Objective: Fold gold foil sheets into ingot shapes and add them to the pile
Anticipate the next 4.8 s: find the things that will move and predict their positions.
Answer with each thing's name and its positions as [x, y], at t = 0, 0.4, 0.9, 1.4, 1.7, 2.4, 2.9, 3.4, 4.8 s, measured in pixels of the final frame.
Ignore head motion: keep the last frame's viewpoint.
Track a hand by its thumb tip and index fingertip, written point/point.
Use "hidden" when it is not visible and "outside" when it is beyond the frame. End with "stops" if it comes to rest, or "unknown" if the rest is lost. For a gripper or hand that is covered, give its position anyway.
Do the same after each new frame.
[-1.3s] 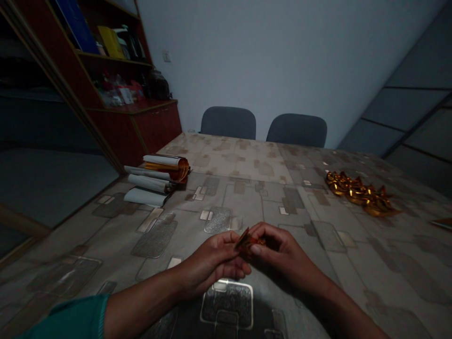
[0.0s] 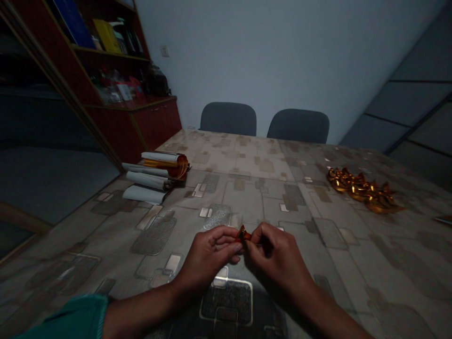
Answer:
left hand: [244, 244]/[243, 239] [242, 235]/[238, 232] [243, 239]/[242, 235] [241, 235]/[237, 233] [240, 236]/[237, 233] [244, 239]/[242, 238] [244, 241]/[245, 235] [246, 243]/[244, 242] [246, 238]/[241, 241]
right hand: [250, 243]/[253, 252] [249, 247]/[250, 232] [248, 246]/[251, 248] [249, 243]/[253, 242] [250, 243]/[251, 244] [250, 241]/[254, 246] [248, 242]/[253, 248] [246, 240]/[248, 245] [248, 234]/[250, 239]

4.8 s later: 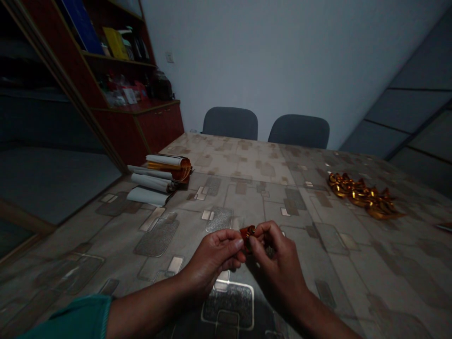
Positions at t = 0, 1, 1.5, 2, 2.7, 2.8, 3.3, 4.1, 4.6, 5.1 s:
folded gold foil ingot: [248, 236] [247, 254] [244, 255] [247, 257] [248, 248] [247, 249] [248, 250] [247, 255] stops
left hand: [248, 241]/[242, 244] [241, 252]/[243, 253] [243, 251]/[241, 256] [246, 252]/[250, 255] [244, 247]/[253, 248] [242, 247]/[251, 248] [247, 247]/[257, 249] [245, 249]/[245, 241] [247, 254]/[241, 244] [248, 251]/[244, 246]
right hand: [250, 238]/[252, 242] [253, 244]/[250, 265] [254, 250]/[243, 263] [251, 249]/[246, 263] [251, 247]/[240, 250] [250, 249]/[241, 250] [250, 246]/[239, 247] [249, 247]/[241, 251] [248, 247]/[238, 258] [248, 246]/[245, 260]

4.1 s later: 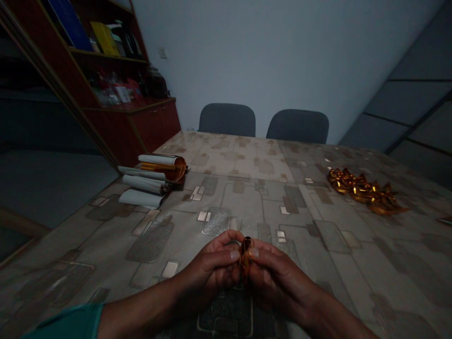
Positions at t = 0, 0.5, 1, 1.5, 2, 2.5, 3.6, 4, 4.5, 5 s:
right hand: [247, 249]/[239, 254] [245, 249]/[236, 261] [246, 248]/[242, 264] [247, 249]/[237, 259] [247, 247]/[249, 266] [246, 248]/[244, 264] [246, 246]/[246, 267] [246, 245]/[248, 268] [250, 248]/[247, 255] [248, 248]/[246, 256]

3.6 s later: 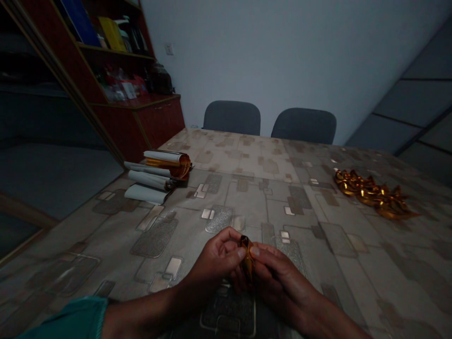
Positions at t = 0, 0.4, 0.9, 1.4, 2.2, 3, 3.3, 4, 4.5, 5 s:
left hand: [249, 248]/[245, 247] [251, 253]/[244, 247] [246, 249]/[247, 242] [245, 248]/[245, 240] [247, 249]/[241, 240] [248, 248]/[243, 241] [248, 250]/[244, 240] [244, 243]/[246, 238] [247, 250]/[242, 239] [248, 246]/[241, 240]
right hand: [251, 246]/[250, 267] [251, 245]/[252, 268] [255, 248]/[251, 255] [253, 248]/[250, 255] [251, 246]/[254, 263] [251, 246]/[256, 264] [252, 244]/[256, 265] [255, 242]/[254, 256] [252, 245]/[254, 266] [250, 245]/[254, 267]

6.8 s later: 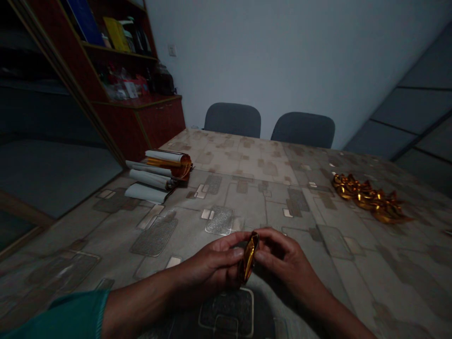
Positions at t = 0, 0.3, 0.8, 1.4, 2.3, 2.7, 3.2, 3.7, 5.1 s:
folded gold foil ingot: [249, 256] [250, 256] [248, 257] [250, 243] [247, 245] [248, 241] [246, 247] [250, 254] [250, 257]
left hand: [249, 253]/[257, 240] [248, 256]/[258, 243] [246, 265]/[259, 244] [248, 247]/[258, 255] [243, 240]/[250, 240] [244, 241]/[242, 246] [247, 245]/[250, 251] [250, 254]/[255, 263] [249, 253]/[249, 264]
right hand: [252, 254]/[248, 242] [252, 251]/[252, 253] [254, 248]/[257, 252] [252, 248]/[253, 246] [251, 253]/[240, 246] [251, 252]/[247, 247] [249, 257]/[249, 255] [244, 255]/[251, 250] [251, 262]/[259, 259]

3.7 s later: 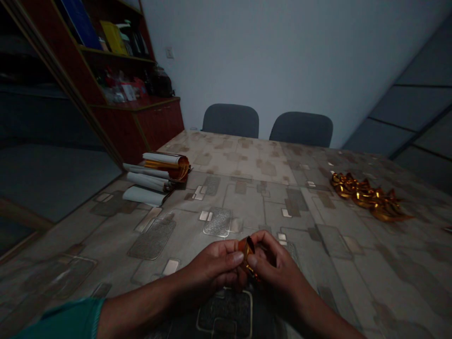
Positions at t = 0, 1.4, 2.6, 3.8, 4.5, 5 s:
folded gold foil ingot: [248, 255] [248, 258] [247, 256] [248, 259] [249, 257] [242, 245]
left hand: [248, 255]/[253, 264] [247, 255]/[247, 266] [243, 250]/[242, 239] [245, 250]/[243, 244] [250, 277]/[246, 243] [249, 264]/[243, 234]
right hand: [242, 256]/[250, 251] [249, 263]/[257, 260] [251, 257]/[254, 254] [247, 250]/[255, 254] [251, 245]/[257, 254] unknown

